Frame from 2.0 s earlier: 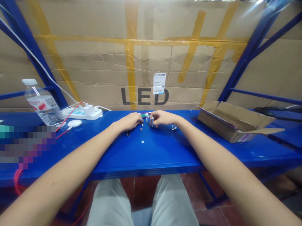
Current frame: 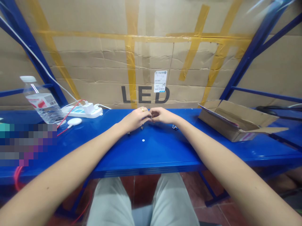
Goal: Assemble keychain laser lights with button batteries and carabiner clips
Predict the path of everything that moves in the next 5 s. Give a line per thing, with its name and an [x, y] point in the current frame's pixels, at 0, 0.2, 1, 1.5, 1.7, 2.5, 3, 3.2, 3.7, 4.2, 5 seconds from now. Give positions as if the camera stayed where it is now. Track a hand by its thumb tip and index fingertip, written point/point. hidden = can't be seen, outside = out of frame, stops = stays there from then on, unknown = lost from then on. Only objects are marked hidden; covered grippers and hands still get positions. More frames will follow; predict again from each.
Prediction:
silver button battery: hidden hidden hidden hidden hidden hidden hidden [147, 123] [151, 121] [154, 118] [154, 117]
left hand: [150, 118]/[151, 119] [149, 118]/[151, 117] [147, 118]/[149, 117] [143, 118]/[147, 120] [141, 120]/[147, 123] [148, 124]/[149, 126] [148, 123]/[149, 126] [147, 122]/[149, 124] [149, 122]/[149, 123] [155, 119]/[155, 119] [154, 119]/[155, 119]
right hand: [152, 122]/[150, 118] [152, 121]/[150, 117] [151, 114]/[151, 112] [156, 115]/[155, 114] [155, 117]/[154, 117] [157, 120]/[156, 119] stops

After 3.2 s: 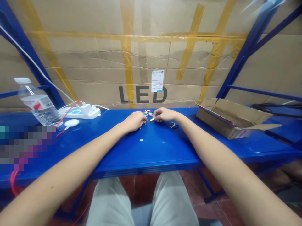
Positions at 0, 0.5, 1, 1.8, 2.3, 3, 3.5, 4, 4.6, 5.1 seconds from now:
silver button battery: [145, 123] [148, 120] [152, 117] [152, 117] [155, 124] [159, 133] [159, 133] [154, 117] hidden hidden
left hand: [145, 122]/[147, 124] [147, 121]/[147, 123] [153, 119]/[153, 119] [152, 119]/[153, 118] [151, 121]/[155, 119] [154, 124]/[157, 123] [158, 132]/[161, 133] [154, 120]/[155, 119] [153, 118]/[156, 115] [154, 117]/[156, 115]
right hand: [155, 120]/[154, 120] [156, 120]/[153, 119] [155, 121]/[153, 118] [156, 121]/[153, 118] [155, 116]/[152, 116] [153, 114]/[155, 115] [153, 116]/[153, 116] [158, 117]/[155, 116] stops

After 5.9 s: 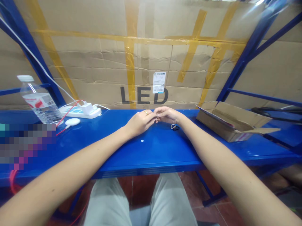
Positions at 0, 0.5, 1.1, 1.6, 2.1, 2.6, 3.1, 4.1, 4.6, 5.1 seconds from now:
silver laser pointer body: [157, 117] [154, 116] [152, 117] [150, 122] [150, 124] [150, 121] [150, 121] [150, 121] [149, 120] [147, 116]
silver button battery: hidden hidden [141, 124] [141, 123] [140, 123] [149, 119] hidden hidden hidden hidden
left hand: [155, 119]/[157, 118] [152, 118]/[153, 117] [138, 117]/[142, 119] [140, 123]/[140, 124] [138, 124]/[139, 125] [149, 120]/[151, 119] [149, 119]/[151, 119] [140, 126]/[141, 127] [147, 117]/[149, 118] [148, 119]/[147, 115]
right hand: [158, 117]/[155, 114] [155, 117]/[153, 115] [153, 119]/[150, 116] [151, 127]/[148, 124] [151, 128]/[147, 126] [151, 126]/[150, 124] [151, 126]/[149, 124] [151, 127]/[149, 123] [151, 126]/[149, 123] [149, 124]/[147, 121]

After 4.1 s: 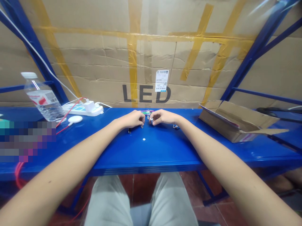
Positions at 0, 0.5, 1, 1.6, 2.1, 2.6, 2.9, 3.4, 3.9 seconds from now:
silver laser pointer body: [151, 120] [151, 119] [149, 115] [138, 106] [142, 106] [146, 112] [148, 110] stops
small metal end cap: [142, 127] [142, 127] [142, 127] [146, 116] [149, 107] [149, 111] stops
left hand: [142, 124]/[143, 126] [149, 115]/[151, 116] [150, 117]/[149, 114] [140, 100]/[141, 100] [146, 106]/[146, 104] [149, 112]/[148, 111] [148, 109]/[148, 111] [148, 113]/[148, 115] [148, 112]/[148, 114]
right hand: [153, 125]/[151, 122] [153, 125]/[151, 122] [151, 123]/[149, 120] [142, 129]/[142, 130] [149, 106]/[152, 107] [149, 111]/[151, 111] [151, 110]/[151, 113] [152, 113]/[155, 117] [152, 112]/[157, 117]

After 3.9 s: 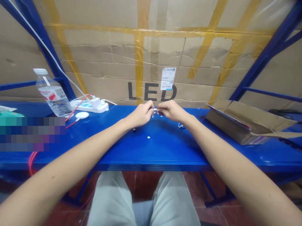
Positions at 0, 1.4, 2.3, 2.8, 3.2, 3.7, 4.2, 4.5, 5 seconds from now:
silver laser pointer body: [154, 110] [155, 111] [157, 111] [152, 107] [153, 107] [152, 108] [147, 112] [146, 114] [148, 115]
silver carabiner clip: [180, 126] [180, 126] [180, 126] [180, 126] [168, 120] [162, 120] [151, 119] stops
left hand: [153, 110]/[153, 112] [153, 111]/[155, 113] [154, 111]/[156, 114] [152, 108]/[155, 108] [151, 109]/[154, 109] [150, 109]/[153, 109] [146, 112]/[149, 112] [145, 114]/[148, 114] [145, 116]/[151, 118]
right hand: [158, 110]/[162, 115] [155, 112]/[159, 117] [158, 113]/[163, 113] [178, 122]/[181, 120] [167, 120]/[167, 118] [165, 122]/[165, 120] [155, 119]/[153, 119] [155, 118]/[151, 120] [154, 118]/[150, 121]

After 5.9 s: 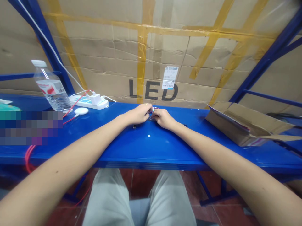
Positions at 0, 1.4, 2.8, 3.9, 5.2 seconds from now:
silver carabiner clip: [151, 117] [158, 119] hidden hidden hidden
left hand: [147, 114]/[151, 114] [139, 89]/[151, 98] [134, 87]/[149, 98] stops
right hand: [155, 117]/[150, 119] [151, 113]/[151, 115] [150, 114]/[146, 115] [150, 114]/[147, 114] [152, 110]/[151, 113]

